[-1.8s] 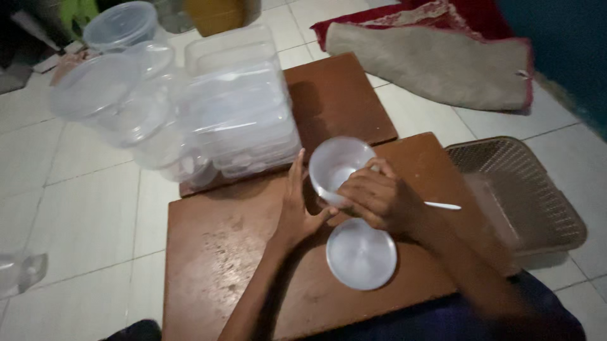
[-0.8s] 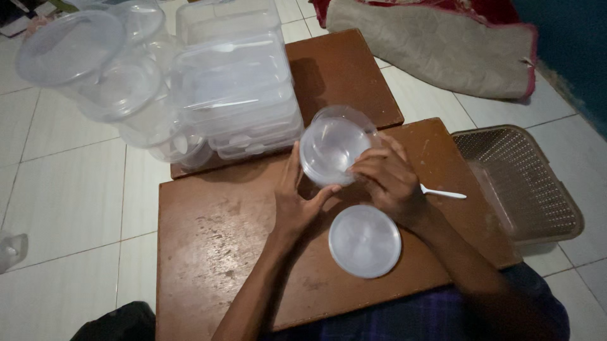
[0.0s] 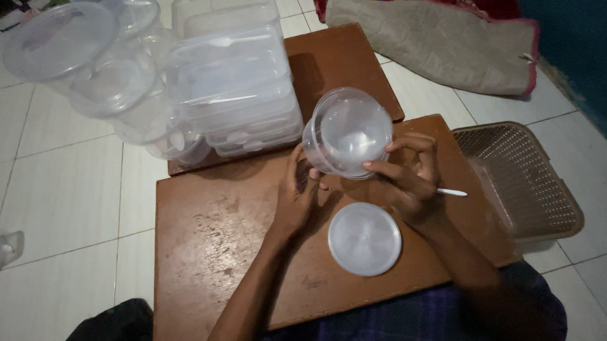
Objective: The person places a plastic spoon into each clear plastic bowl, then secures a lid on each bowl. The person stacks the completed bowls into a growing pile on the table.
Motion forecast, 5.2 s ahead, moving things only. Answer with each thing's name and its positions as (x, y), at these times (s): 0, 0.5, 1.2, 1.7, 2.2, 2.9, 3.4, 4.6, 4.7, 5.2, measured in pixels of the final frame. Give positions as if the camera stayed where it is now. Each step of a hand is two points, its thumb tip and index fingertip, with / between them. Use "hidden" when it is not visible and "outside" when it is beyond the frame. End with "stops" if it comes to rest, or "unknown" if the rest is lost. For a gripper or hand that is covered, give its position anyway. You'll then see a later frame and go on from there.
clear plastic bowl: (347, 133) (324, 164) (304, 184) (297, 182) (301, 179) stops
white plastic spoon: (446, 191) (446, 191) (446, 191) (446, 191) (446, 191) (446, 191) (433, 162) (439, 166) (438, 167) (415, 163)
clear round plastic lid: (365, 239) (365, 239) (365, 239) (365, 239) (365, 239) (365, 239) (372, 211) stops
stack of round translucent lids: (365, 240) (365, 240) (365, 240) (365, 240) (365, 240) (365, 240) (372, 212) stops
left hand: (329, 173)/(309, 142) (292, 222)/(247, 132) (301, 224)/(286, 147) (298, 191)/(283, 150) (398, 226)/(405, 209) (416, 220)/(407, 200) (420, 200)/(409, 186) (410, 186)/(407, 183) (407, 184)/(402, 181) (410, 181)/(398, 177)
right hand: (372, 173)/(369, 164) (357, 191)/(350, 182) (349, 205)/(361, 195) (358, 194)/(377, 196) (426, 162)/(426, 159) (419, 192)/(420, 174) (418, 168)/(419, 162) (416, 153)/(418, 146) (418, 149)/(418, 141) (436, 141)/(442, 141)

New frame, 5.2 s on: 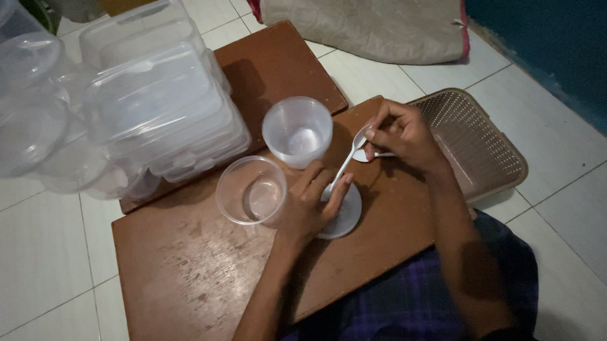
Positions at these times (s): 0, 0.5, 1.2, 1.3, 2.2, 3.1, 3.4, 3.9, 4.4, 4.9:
white plastic spoon: (348, 159) (315, 176) (242, 191) (240, 189) (247, 199) (238, 199) stops
left hand: (349, 177)/(338, 175) (299, 182)/(290, 179) (222, 194)/(212, 189) (220, 194)/(214, 191) (220, 192)/(219, 189) (228, 181)/(224, 172) (308, 200)/(298, 195) (311, 194)/(304, 187) (306, 194)/(301, 197) (307, 188)/(302, 191)
right hand: (369, 132)/(375, 130) (341, 176)/(349, 179) (265, 207)/(250, 187) (258, 207)/(243, 190) (264, 206)/(254, 194) (290, 188)/(289, 178) (329, 190)/(335, 182) (341, 177)/(343, 168) (341, 173)/(342, 165) (347, 171)/(347, 165)

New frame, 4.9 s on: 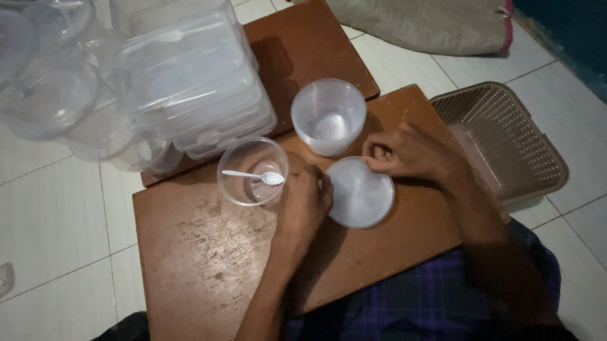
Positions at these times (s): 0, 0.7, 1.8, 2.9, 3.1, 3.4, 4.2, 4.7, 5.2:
clear plastic bowl: (254, 172) (254, 172) (254, 172) (254, 172) (254, 172) (254, 172) (242, 186) (220, 187) (213, 189)
white plastic spoon: (254, 176) (254, 176) (254, 176) (254, 176) (254, 176) (254, 176) (243, 181) (245, 194) (257, 195)
clear round plastic lid: (359, 192) (367, 195) (260, 181) (260, 182) (259, 183) (259, 184) (252, 178) (257, 168) (262, 164)
left hand: (328, 177)/(322, 180) (335, 169)/(335, 187) (188, 169)/(198, 169) (207, 168)/(217, 181) (210, 172)/(217, 179) (218, 176)/(217, 187) (208, 169)/(206, 177) (241, 218)/(200, 150) (235, 223)/(194, 142)
right hand: (370, 162)/(371, 156) (370, 160)/(373, 156) (286, 168)/(292, 177) (274, 176)/(291, 191) (272, 176)/(291, 191) (273, 177)/(292, 193) (272, 178)/(288, 193) (280, 168)/(281, 188) (282, 164)/(283, 188)

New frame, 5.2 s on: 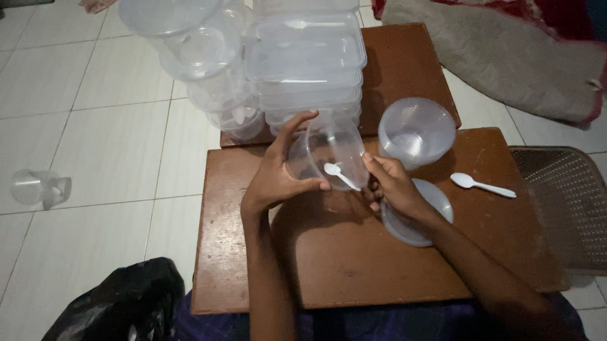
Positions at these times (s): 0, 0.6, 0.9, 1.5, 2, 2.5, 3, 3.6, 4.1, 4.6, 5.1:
clear plastic bowl: (321, 156) (314, 147) (320, 148) (330, 162) (336, 167) (355, 158) (355, 154) (357, 152) (358, 150) (353, 146) (358, 148)
white plastic spoon: (341, 176) (337, 154) (334, 158) (344, 168) (346, 169) (367, 153) (361, 152) (361, 149) (363, 148) (354, 161) (355, 153)
clear round plastic lid: (340, 152) (359, 147) (355, 148) (342, 160) (342, 164) (358, 155) (356, 152) (358, 150) (359, 146) (354, 143) (360, 145)
left hand: (330, 192)/(313, 111) (303, 148)/(288, 101) (310, 168)/(299, 104) (326, 199)/(325, 131) (310, 202)/(316, 145) (315, 156)/(327, 107) (313, 136)/(334, 106) (314, 136)/(336, 106) (308, 128)/(334, 104) (307, 120)/(335, 109) (311, 129)/(333, 107)
right hand: (368, 156)/(359, 178) (378, 151)/(367, 174) (375, 153)/(367, 178) (373, 156)/(376, 180) (388, 160)/(362, 136) (398, 176)/(399, 132) (392, 181)/(398, 126) (381, 179)/(397, 126) (402, 186)/(401, 120) (377, 171)/(400, 121) (370, 191)/(404, 122)

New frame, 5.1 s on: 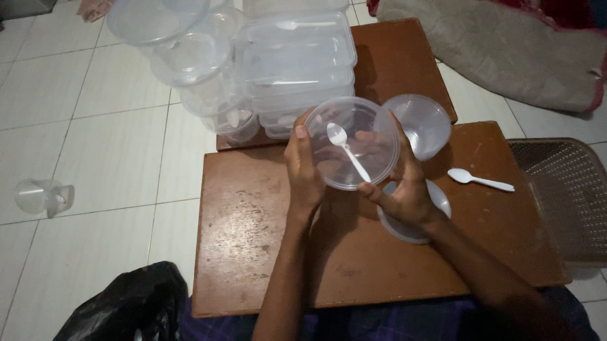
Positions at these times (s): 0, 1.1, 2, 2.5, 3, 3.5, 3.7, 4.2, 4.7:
clear plastic bowl: (351, 146) (369, 150) (350, 156) (361, 158) (351, 151) (342, 162) (345, 160) (341, 155) (349, 157)
white plastic spoon: (348, 152) hidden hidden (378, 128) (327, 159) (324, 174) (332, 172) (334, 167) (340, 167)
clear round plastic lid: (351, 143) (354, 137) (310, 126) (292, 120) (305, 126) (294, 123) (302, 119) (293, 121) (309, 119)
left hand: (300, 130)/(323, 106) (330, 185)/(343, 110) (307, 164)/(302, 105) (285, 170)/(281, 99) (303, 175)/(294, 103) (299, 167)/(286, 105) (306, 159)/(295, 104) (299, 139)/(297, 101) (310, 135)/(309, 105)
right hand: (362, 189)/(394, 118) (377, 190)/(397, 119) (383, 175)/(357, 137) (394, 196)/(369, 126) (367, 198)/(374, 124) (344, 209)/(359, 132) (346, 203)/(367, 127) (357, 213)/(397, 119) (352, 199)/(351, 185)

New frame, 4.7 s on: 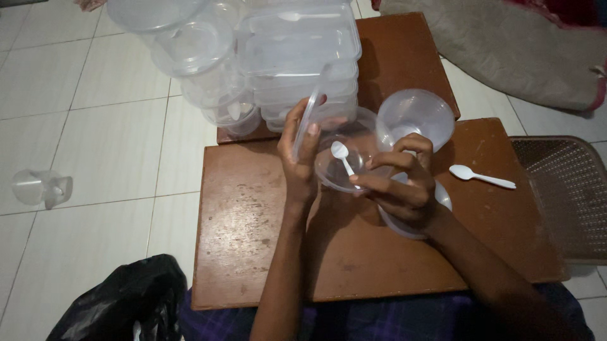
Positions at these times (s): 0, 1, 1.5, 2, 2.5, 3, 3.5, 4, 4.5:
clear plastic bowl: (353, 151) (349, 147) (347, 149) (345, 145) (353, 142) (361, 142) (342, 160) (343, 162) (345, 172)
white plastic spoon: (344, 160) (344, 160) (345, 160) (345, 158) (352, 154) (357, 149) (334, 167) (337, 174) (342, 178)
clear round plastic lid: (314, 112) (299, 112) (334, 126) (344, 140) (353, 140) (361, 139) (342, 157) (343, 160) (345, 170)
left hand: (315, 127)/(314, 97) (304, 124)/(308, 92) (332, 172)/(325, 111) (349, 188)/(344, 123) (315, 154)/(316, 93) (308, 127)/(326, 118) (301, 131)/(327, 139) (308, 133)/(320, 145) (327, 129)/(338, 140)
right hand: (355, 193)/(355, 179) (350, 195)/(392, 114) (351, 189)/(399, 107) (349, 192)/(395, 112) (357, 189)/(382, 143) (355, 185)/(387, 153) (401, 152)/(365, 148) (381, 149)/(350, 153) (374, 152)/(352, 149)

